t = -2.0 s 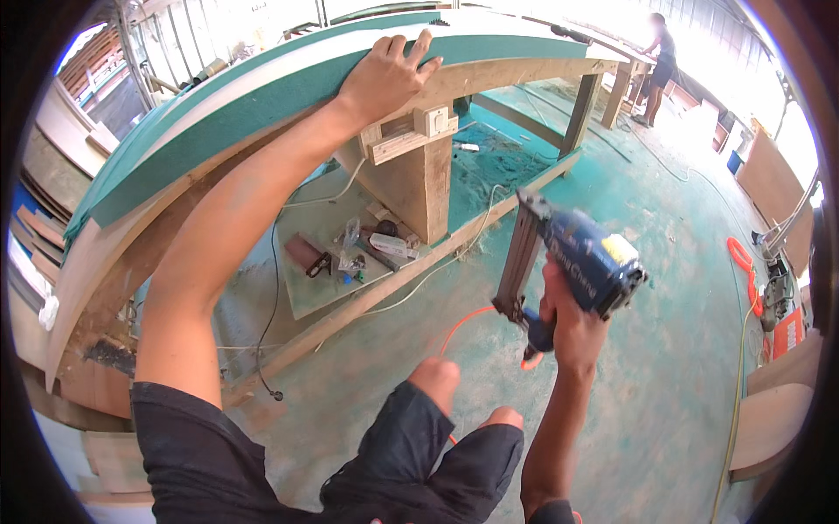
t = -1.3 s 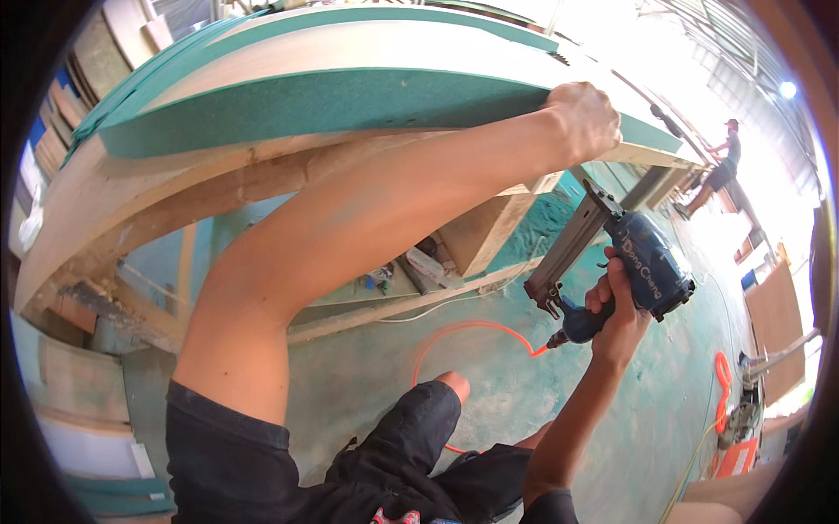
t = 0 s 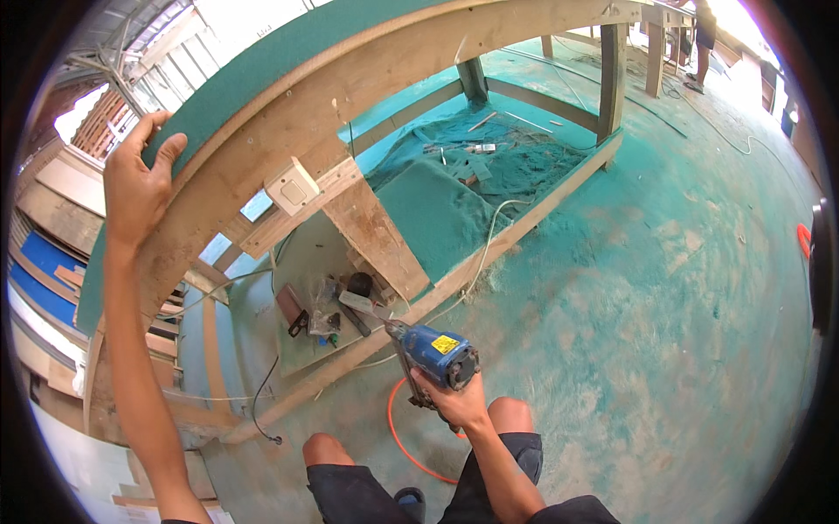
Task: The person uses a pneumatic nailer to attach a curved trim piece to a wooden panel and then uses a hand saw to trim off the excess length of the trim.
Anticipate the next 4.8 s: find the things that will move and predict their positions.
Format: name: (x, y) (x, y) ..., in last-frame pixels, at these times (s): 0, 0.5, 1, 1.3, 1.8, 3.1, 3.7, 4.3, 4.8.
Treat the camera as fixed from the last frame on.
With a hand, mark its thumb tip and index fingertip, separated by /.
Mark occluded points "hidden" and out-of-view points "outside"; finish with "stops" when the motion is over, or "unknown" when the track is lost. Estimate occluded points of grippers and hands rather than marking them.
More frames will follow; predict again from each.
blue pneumatic nail gun: (427, 356) (439, 368) (355, 359) (375, 342) (358, 316) (204, 184) (191, 188) (213, 223) (363, 415)
arched wooden panel with teal trim: (236, 81) (260, 78) (229, 98) (129, 200) (143, 184) (236, 100) (160, 172) (172, 164) (154, 183)
left hand: (179, 136)/(176, 112) (196, 133)/(171, 134) (202, 123)/(180, 121) (192, 120)/(157, 147) (195, 122)/(163, 153) (190, 131)/(164, 153) (205, 120)/(181, 134) (225, 108)/(184, 140) (233, 100)/(212, 120)
right hand: (417, 371)/(423, 359) (425, 370)/(432, 359) (373, 357)/(385, 352) (384, 361)/(389, 355) (372, 336)/(380, 332) (265, 180)/(291, 146) (257, 172)/(285, 163) (291, 200)/(317, 203) (397, 400)/(403, 397)

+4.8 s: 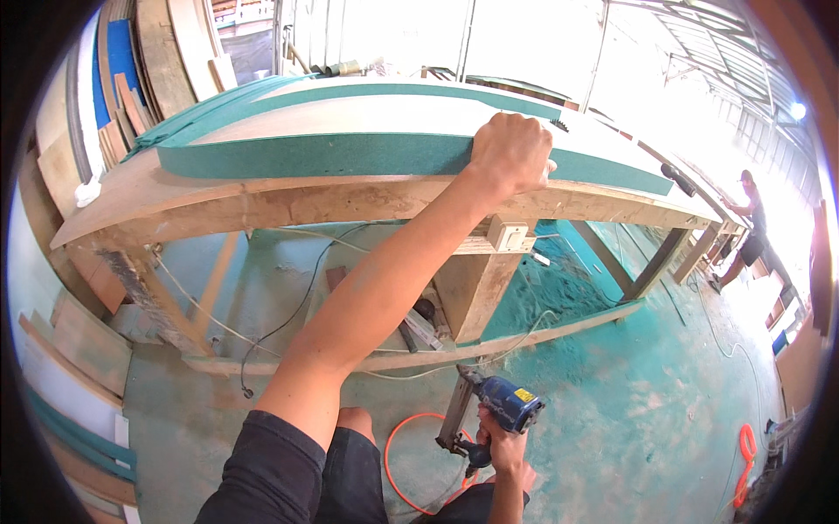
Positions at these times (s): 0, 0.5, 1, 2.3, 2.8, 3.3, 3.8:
blue pneumatic nail gun: (493, 409) (530, 471) hidden (660, 170) (638, 174) (644, 170) (644, 170)
arched wooden panel with teal trim: (374, 121) (398, 141) (397, 97) (416, 153) (403, 148) (403, 152) (395, 178)
left hand: (549, 172)/(517, 160) (534, 206)/(509, 183) (435, 186)/(427, 235) (434, 223)/(430, 273) (473, 237)/(481, 265) (460, 238)/(476, 291) (459, 245)/(483, 292)
right hand: (482, 411)/(484, 411) (513, 475)/(515, 474) unknown

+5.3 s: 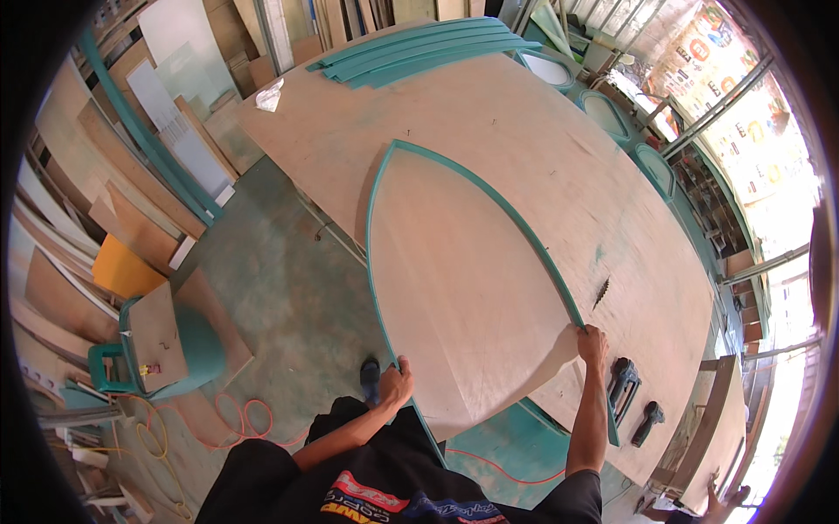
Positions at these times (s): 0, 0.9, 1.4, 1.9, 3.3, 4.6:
arched wooden panel with teal trim: (461, 288) (466, 276) (459, 267) (463, 246) (459, 221) (456, 230)
left hand: (405, 356)/(400, 374) (395, 324)/(385, 345) (384, 293)/(371, 309) (386, 256)/(374, 270) (385, 212)/(371, 225) (370, 265)/(360, 274)
right hand: (579, 329)/(583, 332) (572, 334)/(576, 340) (557, 335)/(559, 340) (555, 314)/(559, 318) (545, 290)/(552, 291) (606, 393)/(623, 395)

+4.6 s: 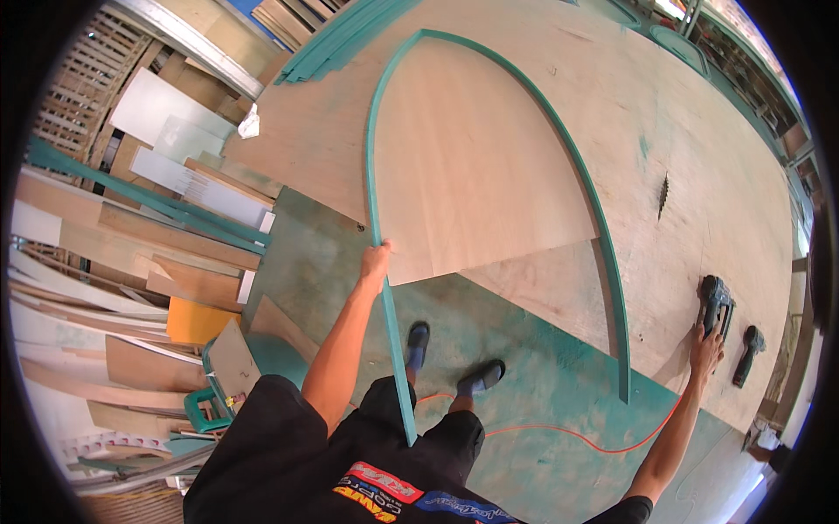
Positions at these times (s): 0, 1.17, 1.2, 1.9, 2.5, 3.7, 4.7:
blue pneumatic nail gun: (714, 304) outside outside (336, 163) (343, 154) (342, 154) (274, 227)
arched wooden panel with teal trim: (472, 170) (430, 148) (432, 149) (413, 162) (400, 163) (408, 169) (443, 213)
left hand: (389, 237)/(387, 249) (419, 228)/(424, 238) (421, 229)/(426, 239) (423, 223)/(425, 235) (412, 225)/(414, 237) (420, 222)/(422, 234) (441, 279)/(450, 272)
right hand: (700, 325)/(720, 325) outside (634, 517)/outside (360, 161)/(369, 141) (367, 154)/(374, 132) (368, 149)/(366, 132) (294, 229)/(304, 212)

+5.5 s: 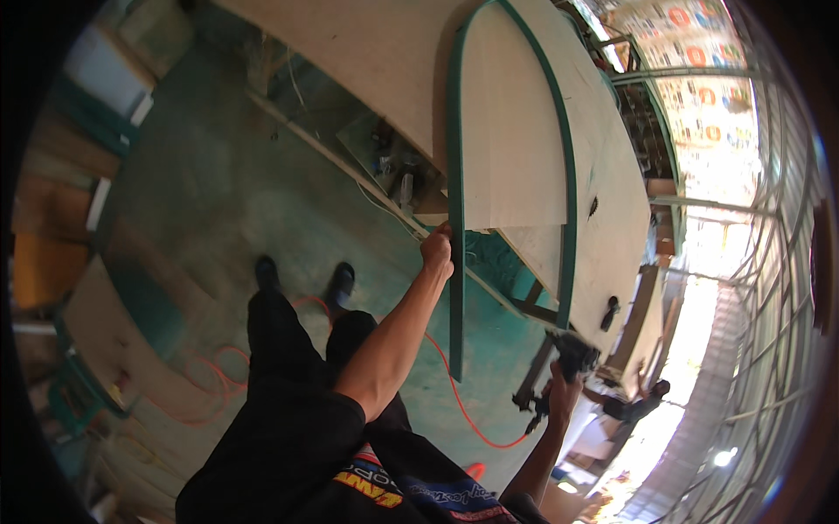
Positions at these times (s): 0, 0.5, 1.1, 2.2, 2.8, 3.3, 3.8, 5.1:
blue pneumatic nail gun: (561, 363) (409, 457) (340, 343) (332, 250) (322, 248) (366, 261) (409, 256) (418, 239)
arched wooden panel with teal trim: (509, 131) (505, 126) (522, 134) (459, 155) (451, 165) (453, 156) (469, 147) (471, 134)
left hand: (448, 224)/(454, 216) (429, 226)/(436, 221) (423, 201)/(459, 207) (470, 210)/(478, 216) (469, 210)/(469, 223) (460, 210)/(467, 220) (459, 217)/(465, 223) (461, 192)/(481, 214)
right hand: (555, 363)/(553, 372) (412, 450)/(403, 456) (329, 343)/(329, 351) (334, 248)/(331, 247) (324, 241)/(320, 244) (362, 251)/(367, 254) (408, 240)/(413, 244) (415, 224)/(425, 234)

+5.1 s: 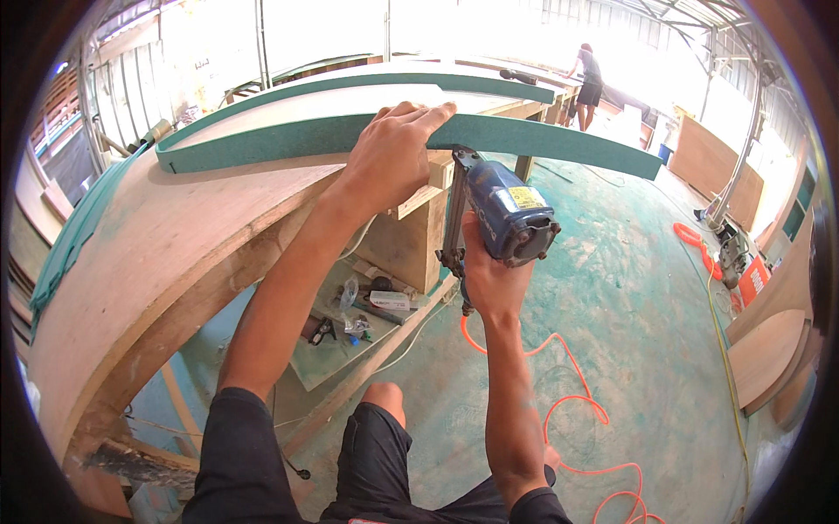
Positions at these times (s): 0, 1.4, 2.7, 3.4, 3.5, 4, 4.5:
blue pneumatic nail gun: (496, 212) (670, 442) (692, 219) (514, 87) (502, 93) (492, 97) (487, 92)
arched wooden panel with teal trim: (315, 111) (327, 73) (325, 122) (326, 111) stops
left hand: (412, 137)/(450, 103) (465, 192)/(444, 144) (400, 212)/(412, 226) (541, 215)/(527, 243) (578, 211)/(559, 243) (594, 227)/(590, 250) (594, 234)/(584, 260)
right hand: (470, 215)/(484, 204) (673, 421)/(673, 423) (689, 207)/(692, 211) (525, 91)/(516, 91) (514, 96)/(505, 93) (492, 101)/(486, 92) (493, 102)/(479, 90)

